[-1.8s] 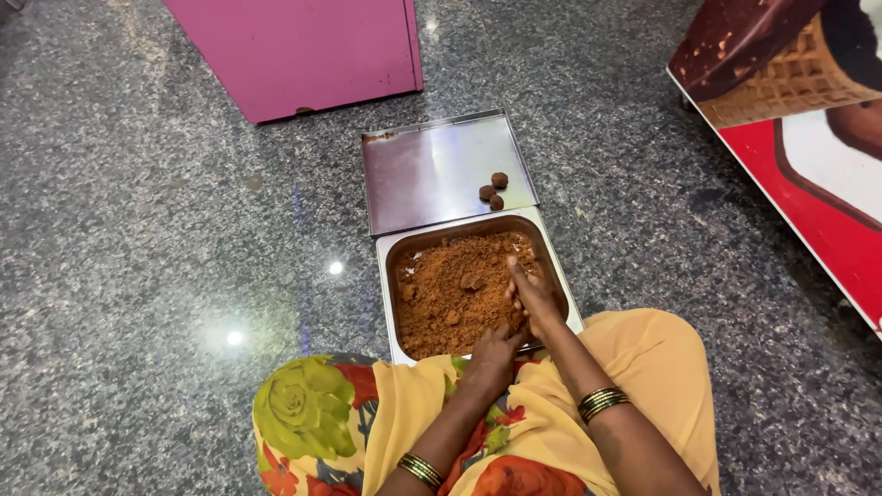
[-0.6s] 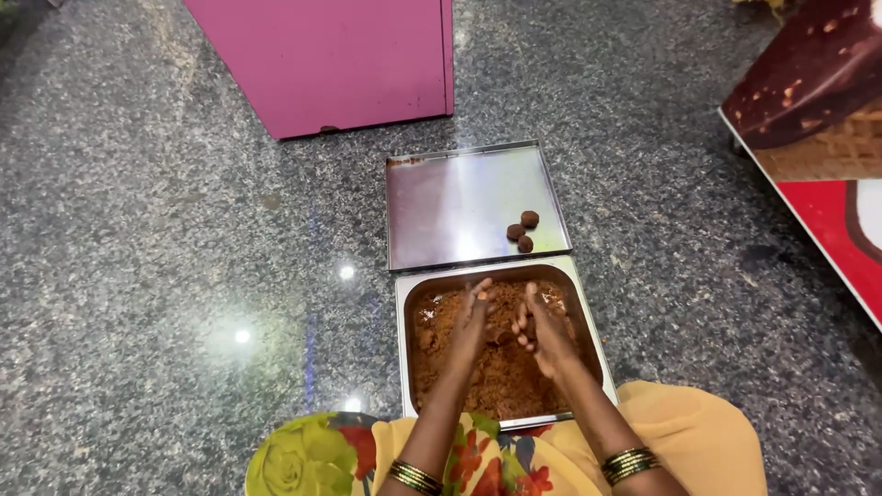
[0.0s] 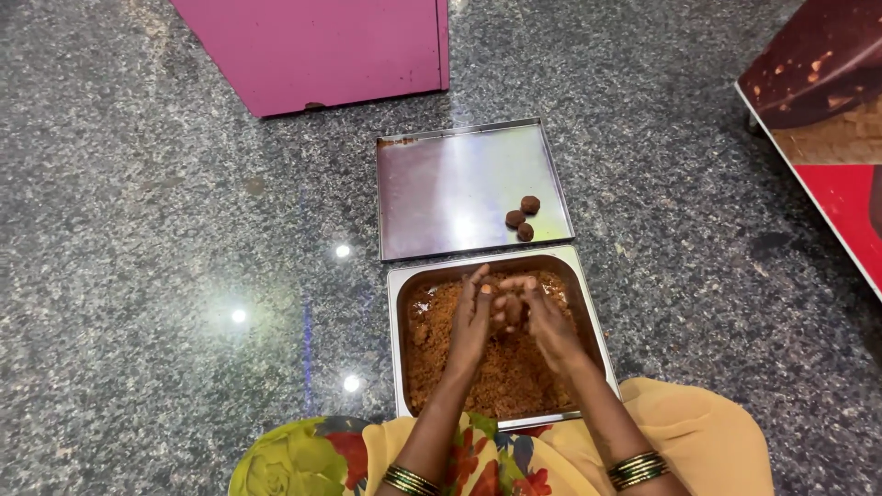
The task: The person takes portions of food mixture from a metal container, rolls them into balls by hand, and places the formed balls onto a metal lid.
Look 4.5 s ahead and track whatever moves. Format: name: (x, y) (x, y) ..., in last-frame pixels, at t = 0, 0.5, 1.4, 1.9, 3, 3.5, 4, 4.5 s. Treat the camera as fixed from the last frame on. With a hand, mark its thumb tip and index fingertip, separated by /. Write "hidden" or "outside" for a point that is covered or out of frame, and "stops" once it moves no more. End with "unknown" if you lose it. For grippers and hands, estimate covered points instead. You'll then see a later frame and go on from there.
brown food mixture ball: (513, 309) (542, 315) (535, 309) (544, 310) (549, 318) (563, 305) (540, 314) (545, 311)
right hand: (528, 279)/(506, 296) (554, 271)/(543, 314) (542, 281)/(540, 323) (546, 281)/(540, 297) (566, 275)/(557, 323) (562, 278)/(546, 289) (547, 280)/(541, 325) (541, 281)/(531, 295)

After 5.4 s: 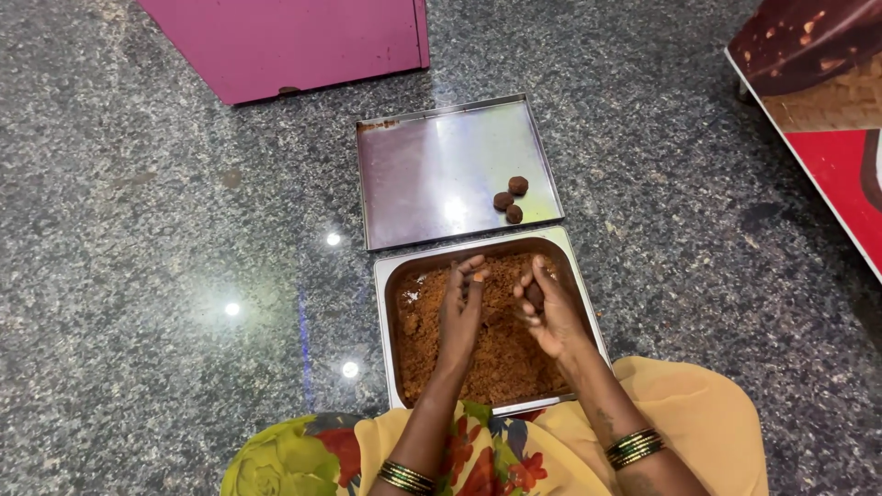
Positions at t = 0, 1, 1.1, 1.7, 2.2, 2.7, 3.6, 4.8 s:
brown food mixture ball: (535, 295) (523, 299) (519, 300) (517, 310) (520, 299) (528, 303) (523, 302) hidden
right hand: (541, 257)/(532, 286) (535, 263)/(524, 307) (532, 266)/(526, 309) (520, 269)/(512, 306) (519, 272)/(507, 287) (538, 263)/(532, 308) (535, 264)/(522, 302) (554, 184)/(546, 189)

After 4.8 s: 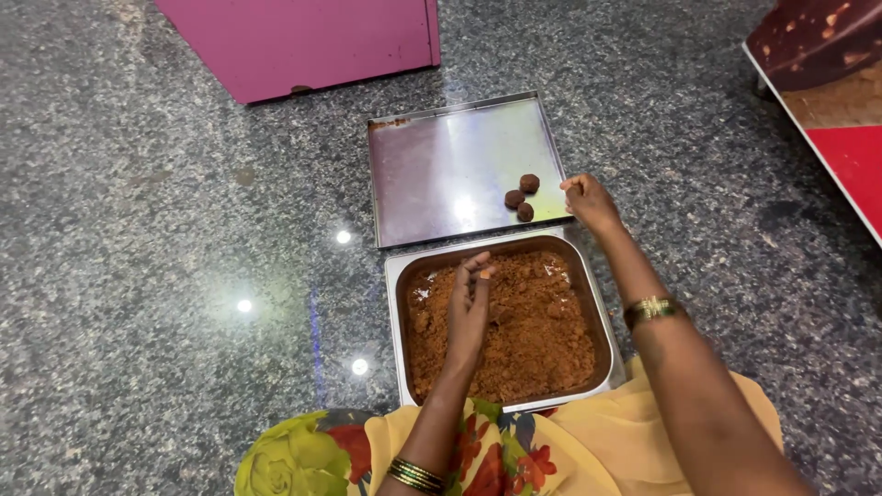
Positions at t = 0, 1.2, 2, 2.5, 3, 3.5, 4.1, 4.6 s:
left hand: (483, 273)/(486, 258) (479, 300)/(483, 283) (487, 338)/(491, 323) (487, 342)/(491, 326) (485, 339)/(490, 325) (478, 333)/(486, 316) stops
right hand: (568, 182)/(560, 186) (522, 304)/(522, 318) (569, 300)/(551, 318) (564, 293)/(564, 331) (556, 309)/(549, 309) (572, 299)/(570, 338) (564, 309)/(553, 316) (570, 305)/(569, 344)

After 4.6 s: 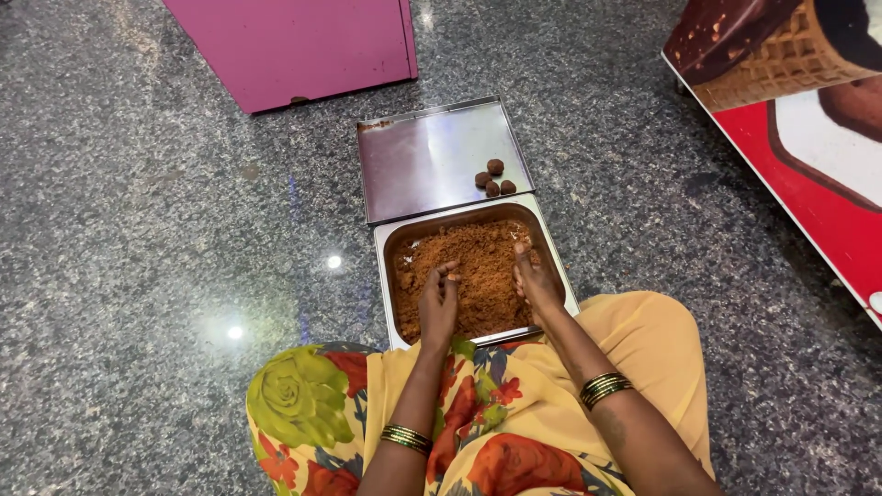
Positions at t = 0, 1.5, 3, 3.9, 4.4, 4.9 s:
right hand: (521, 249)/(525, 285) (516, 253)/(507, 267) (520, 249)/(522, 289) (517, 249)/(519, 287) (512, 255)/(507, 261) (511, 253)/(516, 290)

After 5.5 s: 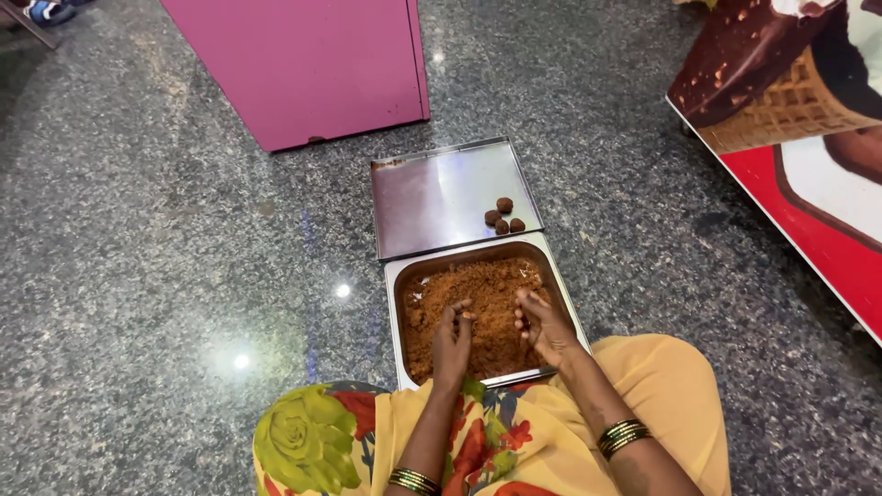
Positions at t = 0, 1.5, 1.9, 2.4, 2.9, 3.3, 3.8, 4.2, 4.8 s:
brown food mixture ball: (531, 320) (511, 322) (527, 324) (530, 322) (533, 321) (521, 323) (527, 319) (514, 323) (518, 322)
right hand: (520, 293)/(518, 296) (524, 289)/(502, 316) (528, 288)/(524, 321) (521, 293)/(526, 330) (531, 286)/(525, 311) (526, 290)/(525, 328) (525, 289)/(520, 308) (514, 293)/(519, 332) (511, 295)/(509, 318)

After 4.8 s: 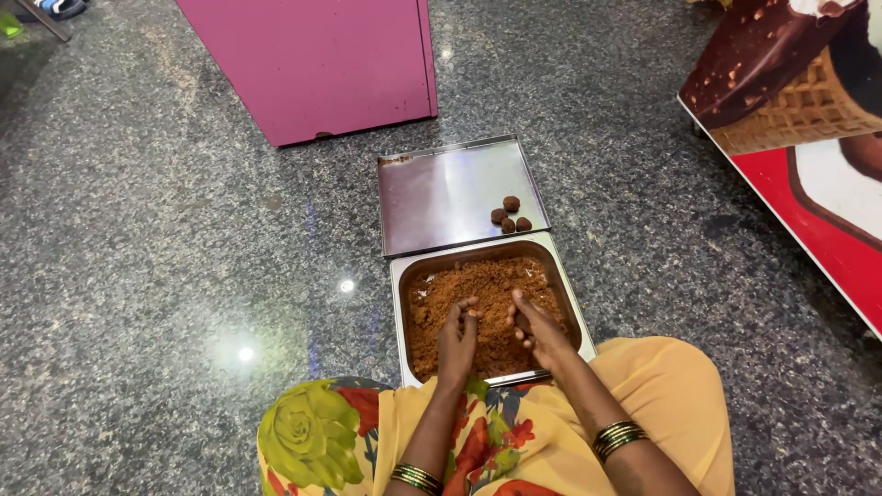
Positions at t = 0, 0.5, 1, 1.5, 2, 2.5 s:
right hand: (516, 293)/(514, 316) (505, 297)/(506, 324) (540, 280)/(533, 312) (519, 294)/(508, 298) (532, 285)/(535, 323) (535, 285)/(519, 297)

